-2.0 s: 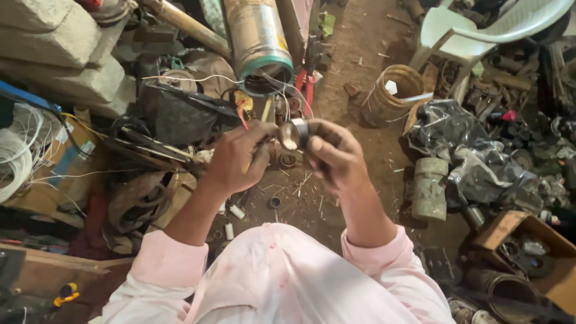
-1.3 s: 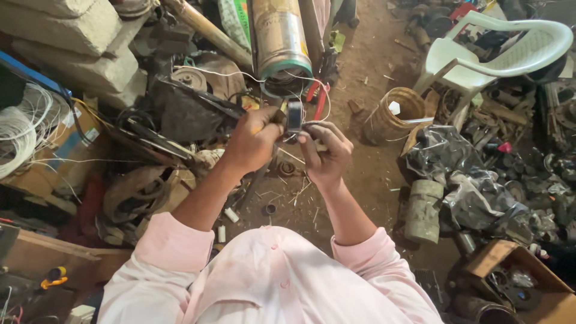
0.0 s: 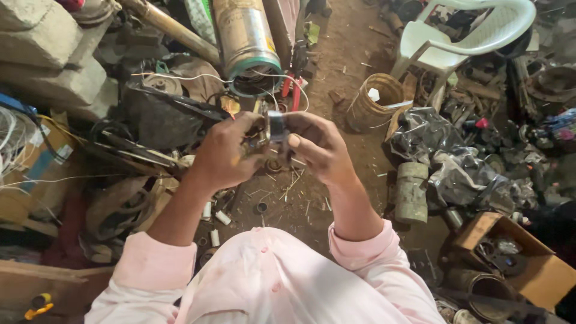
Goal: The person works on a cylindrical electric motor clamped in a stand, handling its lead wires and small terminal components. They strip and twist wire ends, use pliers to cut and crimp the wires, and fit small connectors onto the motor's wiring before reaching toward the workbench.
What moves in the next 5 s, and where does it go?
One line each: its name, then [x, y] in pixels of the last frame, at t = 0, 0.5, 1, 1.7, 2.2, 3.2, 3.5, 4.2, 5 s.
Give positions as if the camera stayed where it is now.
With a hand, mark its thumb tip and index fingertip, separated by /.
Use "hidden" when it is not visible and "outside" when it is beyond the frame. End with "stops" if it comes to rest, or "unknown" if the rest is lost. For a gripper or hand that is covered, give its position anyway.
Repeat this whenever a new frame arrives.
black electrical tape roll: [275, 127] [275, 133] [270, 122] [270, 127] [281, 146] [274, 146] [258, 111] [270, 143] [266, 122]
white lead wire with taped splice: [305, 97] [293, 103] [289, 95] [287, 107] [284, 108] [278, 108] [288, 97] [282, 99] [280, 94]
cable with red, yellow and blue cores: [253, 113] [240, 107] [240, 118] [231, 122] hidden hidden hidden hidden hidden
left hand: [264, 148]/[261, 125] [269, 129]/[262, 130] [263, 147]/[261, 131] [261, 152]/[253, 128] [274, 130]/[269, 119] [261, 131]/[258, 119] [258, 125]/[250, 124] [253, 124]/[247, 119] [249, 115]/[245, 122]
right hand: [295, 145]/[282, 131] [274, 137]/[269, 125] [297, 141]/[287, 125] [273, 141]/[270, 133] [274, 163]/[281, 158] [279, 156]/[275, 158] [290, 135]/[285, 138] [275, 150]/[272, 153] [263, 130]/[262, 123]

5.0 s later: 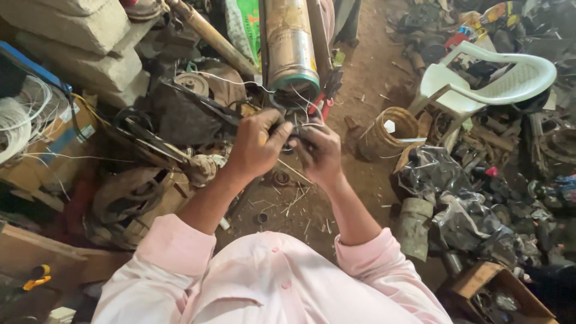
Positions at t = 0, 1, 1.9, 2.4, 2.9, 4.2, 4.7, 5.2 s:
black electrical tape roll: [299, 134] [294, 124] [301, 117] [309, 147] [309, 138] [309, 111] [294, 111] [302, 119]
white lead wire with taped splice: [319, 111] [323, 108] [324, 107] [325, 113] [321, 112] [317, 98] [324, 104] [329, 103]
left hand: [286, 125]/[280, 131] [287, 132]/[282, 116] [292, 111]/[285, 131] [297, 132]/[295, 119] [298, 114]/[293, 127] [290, 109]/[281, 125] [298, 115]/[285, 118] [301, 125]/[298, 109]
right hand: [294, 141]/[295, 134] [294, 134]/[293, 124] [302, 145]/[310, 124] [306, 151]/[307, 154] [297, 138]/[301, 119] [312, 115]/[316, 105] [299, 127]/[301, 118] [297, 129]/[305, 122]

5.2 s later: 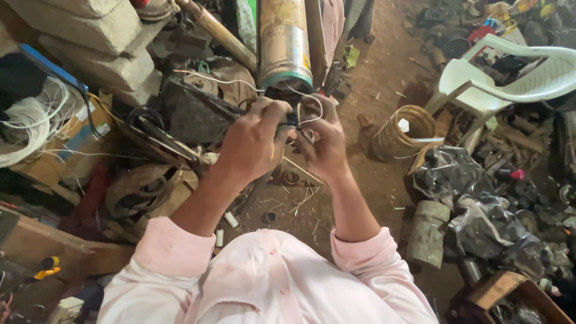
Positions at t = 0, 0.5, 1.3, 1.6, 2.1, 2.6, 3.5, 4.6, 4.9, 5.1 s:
black electrical tape roll: [293, 121] [300, 135] [257, 203] [330, 156] [370, 121] [382, 113] hidden hidden hidden outside
white lead wire with taped splice: [320, 104] [323, 99] [327, 96] [319, 94] [352, 79] hidden hidden [352, 103] [347, 98] [354, 88]
left hand: [291, 128]/[287, 111] [296, 121]/[292, 121] [304, 114]/[296, 110] [301, 120]/[297, 120] [314, 112]/[321, 106] [323, 90]/[319, 89] [33, 236]/[5, 240] [286, 121]/[287, 117] [273, 129]/[273, 128] [277, 138]/[282, 129]
right hand: [289, 132]/[297, 124] [297, 142]/[308, 122] [249, 241]/[237, 215] [337, 161]/[316, 145] [399, 111]/[371, 99] [387, 114]/[392, 89] [205, 222]/[205, 192] [337, 133]/[327, 118] [335, 128]/[328, 119] [315, 139]/[311, 118]

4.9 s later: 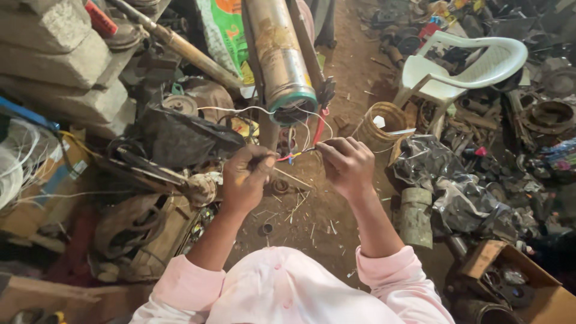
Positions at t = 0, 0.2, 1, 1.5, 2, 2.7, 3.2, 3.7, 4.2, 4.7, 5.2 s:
white lead wire with bare copper tip: [232, 110] [232, 110] [273, 134] [278, 146] [280, 146] [279, 144] [277, 146] [280, 147] [278, 144] [285, 146] [286, 148]
white lead wire with taped splice: [328, 126] [337, 124] [342, 125] [330, 139] [327, 134] [334, 133] [330, 137] [335, 135] [329, 130] [335, 131] [336, 133]
left hand: [272, 160]/[272, 158] [278, 167]/[281, 160] [289, 167]/[295, 166] [291, 177]/[293, 171] [296, 170]/[298, 171] [300, 167]/[302, 166] stops
right hand: [322, 151]/[316, 145] [312, 166]/[307, 151] [295, 169]/[290, 162] [305, 176]/[303, 172] [304, 165]/[301, 170] [309, 164]/[306, 170] [301, 177]/[305, 164] [310, 166]/[303, 174] [288, 171]/[288, 169] [310, 173]/[310, 163] [318, 168]/[320, 159]

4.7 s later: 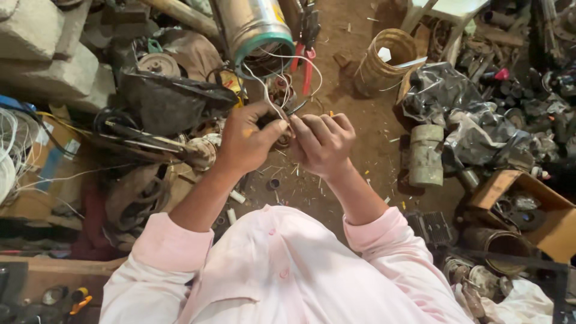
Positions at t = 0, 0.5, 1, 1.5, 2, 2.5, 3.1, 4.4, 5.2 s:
red-handled pliers: [305, 52] [305, 52] [305, 52] [305, 52] [305, 52] [305, 52] [305, 52] [305, 52] [406, 47]
white lead wire with bare copper tip: [268, 100] [269, 101] [268, 102] [274, 95] [276, 98] [270, 96] [265, 100] [248, 105] [249, 108]
white lead wire with taped splice: [320, 76] [322, 77] [323, 78] [324, 70] [327, 72] [324, 70] [320, 73] [313, 70] [309, 67]
cable with red, yellow and blue cores: [275, 111] [275, 115] [276, 112] [273, 110] [275, 111] [273, 108] [268, 109] [267, 98] [264, 98]
left hand: [281, 125]/[286, 123] [282, 124]/[285, 121] [282, 126]/[285, 124] [287, 121]/[287, 116] [287, 120]/[289, 118] [285, 117]/[285, 113] [282, 114]/[284, 110] [275, 122]/[274, 116] [275, 122]/[276, 121]
right hand: [296, 129]/[294, 118] [306, 122]/[307, 111] [286, 130]/[288, 127] [300, 123]/[304, 127] [306, 125]/[310, 120] [297, 119]/[305, 108] [295, 118]/[302, 108] [309, 75]/[319, 60] [405, 61]/[395, 49]

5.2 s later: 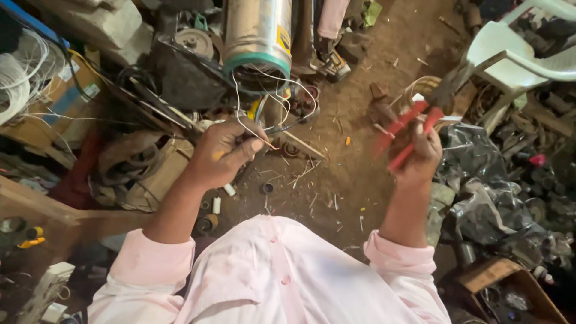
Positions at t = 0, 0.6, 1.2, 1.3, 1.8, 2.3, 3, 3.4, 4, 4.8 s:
red-handled pliers: [427, 110] [301, 165] [304, 165] [301, 176] [306, 170] [305, 168] [302, 164] [304, 168] [301, 180] [331, 183]
white lead wire with bare copper tip: [239, 120] [233, 118] [242, 116] [248, 117] [252, 116] [249, 112] [249, 112] [252, 114] [246, 119] [252, 121]
white lead wire with taped splice: [314, 99] [307, 101] [311, 95] [311, 95] [312, 91] [312, 90] [315, 87] [315, 91] [319, 98] [335, 95]
cable with red, yellow and blue cores: [257, 115] [256, 116] [257, 116] [259, 115] [259, 110] [257, 107] [260, 105] [260, 109] [259, 112] [274, 113]
left hand: [260, 142]/[263, 141] [256, 139]/[259, 137] [260, 137]/[263, 133] [263, 135]/[264, 132] [267, 136]/[268, 133] [263, 135]/[266, 130] [264, 132]/[267, 127] [267, 134]/[268, 131] [262, 136]/[265, 132] [280, 143]/[285, 142]
right hand: [422, 123]/[417, 107] [319, 193]/[306, 165] [316, 189]/[311, 169] [304, 206]/[295, 175] [315, 192]/[304, 174] [315, 186]/[306, 171] [319, 199]/[311, 161] [326, 218]/[305, 175] [312, 216]/[311, 203] [301, 221]/[312, 206]

